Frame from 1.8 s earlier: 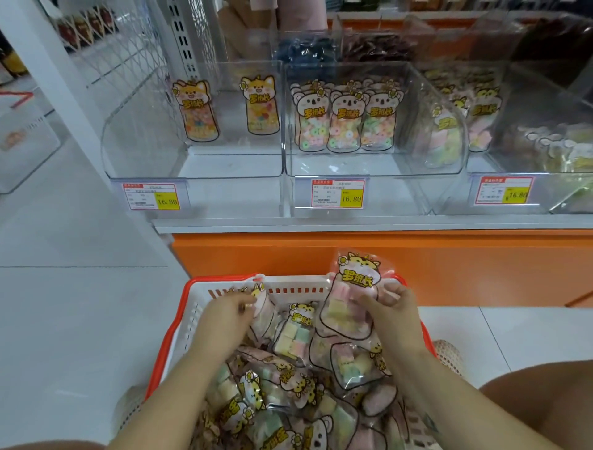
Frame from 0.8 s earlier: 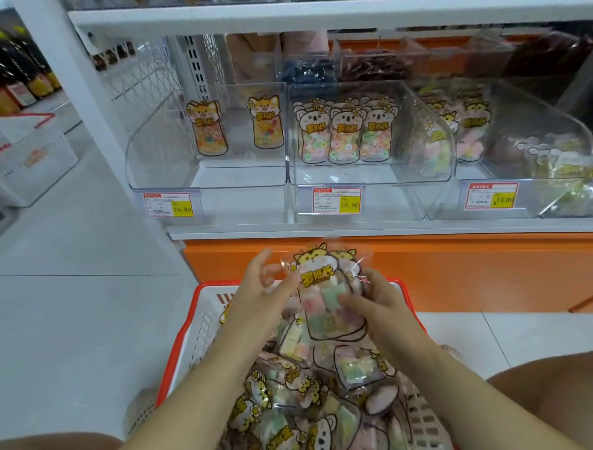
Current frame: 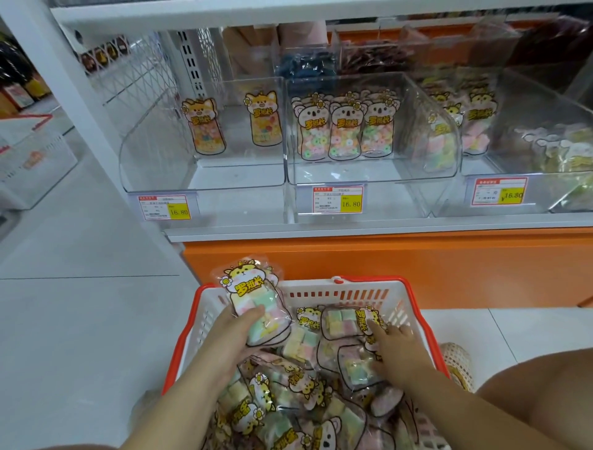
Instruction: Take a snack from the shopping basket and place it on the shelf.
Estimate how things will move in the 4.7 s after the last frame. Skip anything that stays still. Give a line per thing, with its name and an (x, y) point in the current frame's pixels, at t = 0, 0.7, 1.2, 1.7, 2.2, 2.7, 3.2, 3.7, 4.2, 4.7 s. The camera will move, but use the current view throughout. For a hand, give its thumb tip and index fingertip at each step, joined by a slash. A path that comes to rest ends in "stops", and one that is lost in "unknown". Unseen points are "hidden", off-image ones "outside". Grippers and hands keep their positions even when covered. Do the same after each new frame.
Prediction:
bunch of deer-print pastel cube candy packets: (258, 304) (260, 302) (359, 318) (420, 323) (525, 233) (586, 105) (498, 125) (480, 136) (484, 137) (479, 136)
left hand: (265, 305)/(258, 297) (261, 304)/(255, 296) (338, 321)/(316, 303) (422, 329)/(408, 313) (550, 204)/(474, 197) (556, 117)/(528, 85) (479, 133)/(476, 136) (454, 177)/(449, 172) (451, 184)/(435, 177) (457, 156)/(442, 158)
right hand: (371, 364)/(370, 319) (342, 319)/(339, 319) (386, 257)/(388, 247) (436, 244)/(449, 225) (523, 247)/(494, 225) (574, 120)/outside (498, 143)/(521, 117) (501, 144)/(516, 125) (512, 145)/(509, 123) (470, 149)/(501, 142)

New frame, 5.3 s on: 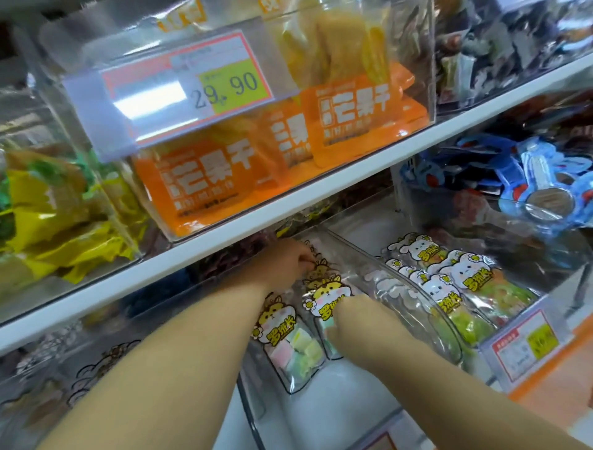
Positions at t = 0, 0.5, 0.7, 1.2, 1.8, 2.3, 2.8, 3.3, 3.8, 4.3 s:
left hand: (311, 264)/(312, 267) (301, 266)/(316, 258) (301, 256)/(308, 251) (300, 382)/(291, 386) outside unknown
right hand: (335, 325)/(350, 333) (334, 338)/(339, 337) (335, 347)/(335, 321) (347, 342)/(347, 318) outside outside outside outside outside outside

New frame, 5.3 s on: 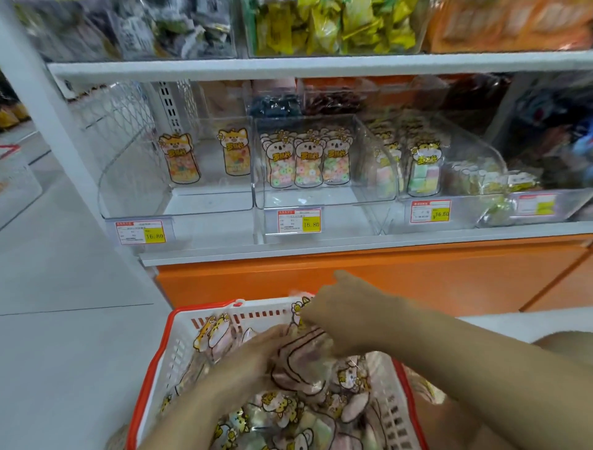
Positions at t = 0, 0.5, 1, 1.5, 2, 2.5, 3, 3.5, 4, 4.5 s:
bunch of deer-print pastel cube candy packets: (301, 348) (304, 331) (312, 301) (327, 291) (365, 270) (392, 242) (453, 136) (396, 185) (394, 187) (409, 173)
left hand: (297, 335)/(308, 340) (329, 364)/(314, 319) (311, 336)/(299, 305) (297, 281)/(299, 272) (352, 281)/(353, 268) (399, 261)/(383, 228) (450, 155)/(430, 96) (396, 167)/(385, 152) (385, 159)/(391, 141) (405, 161)/(409, 144)
right hand: (319, 343)/(313, 324) (329, 360)/(304, 319) (319, 307)/(349, 263) (350, 279)/(346, 259) (392, 252)/(371, 244) (416, 212)/(418, 176) (456, 147)/(482, 104) (404, 185)/(405, 167) (399, 198)/(408, 193) (407, 184)/(417, 165)

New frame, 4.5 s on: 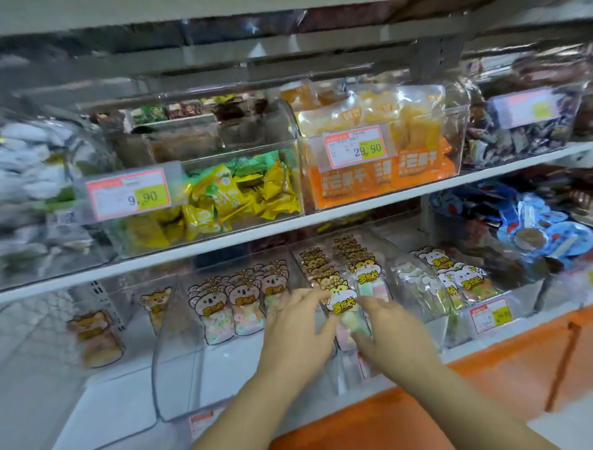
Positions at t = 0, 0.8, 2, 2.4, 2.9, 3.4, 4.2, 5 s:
left hand: (334, 312)/(334, 287) outside outside outside outside outside outside outside
right hand: (349, 327)/(354, 299) outside outside outside outside outside outside outside

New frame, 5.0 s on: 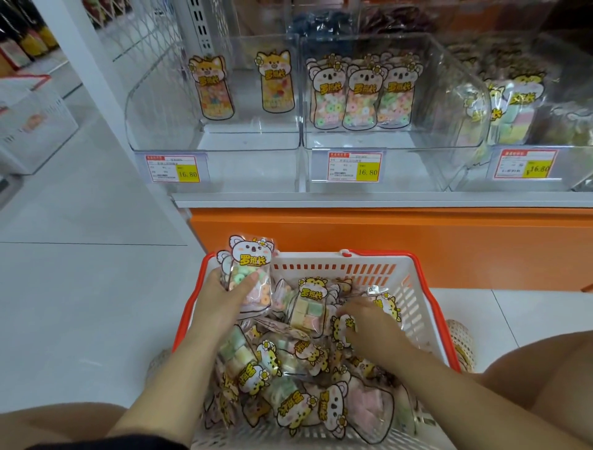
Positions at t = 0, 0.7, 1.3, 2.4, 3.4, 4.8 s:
bunch of koala-print ring candy packets: (249, 276) (219, 277) (197, 276) (340, 245) (392, 231) (545, 108)
left hand: (257, 273)/(248, 271) (225, 274)/(219, 277) (202, 267)/(200, 272) (339, 264)/(313, 243) (391, 233)/(350, 209) (547, 116)/(519, 82)
right hand: (346, 333)/(334, 314) (347, 322)/(340, 309) (298, 307)/(274, 286) (360, 304)/(371, 300) (406, 256)/(401, 238) (542, 114)/(569, 100)

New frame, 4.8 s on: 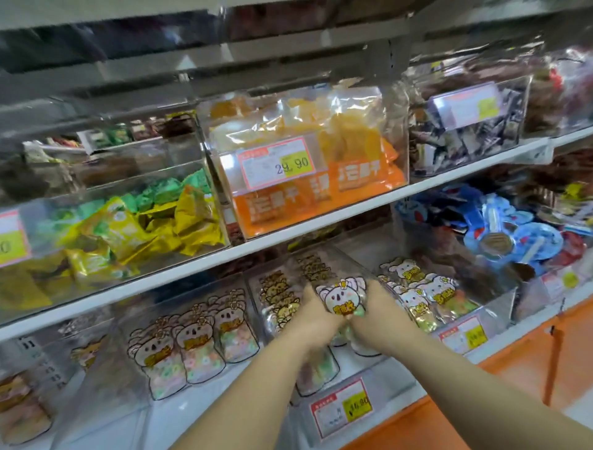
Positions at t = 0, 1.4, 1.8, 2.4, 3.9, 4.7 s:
bunch of koala-print ring candy packets: (347, 311) (354, 338) (352, 328) (207, 345) (201, 366) (198, 363)
left hand: (350, 322)/(321, 292) (300, 362)/(314, 354) (308, 363)/(324, 353) (225, 375)/(195, 335) (148, 394)/(144, 355) (213, 433)/(225, 376)
right hand: (346, 321)/(362, 296) (355, 313)/(347, 297) (362, 317)/(356, 298) (218, 366)/(212, 320) (244, 343)/(232, 333) (225, 364)/(210, 320)

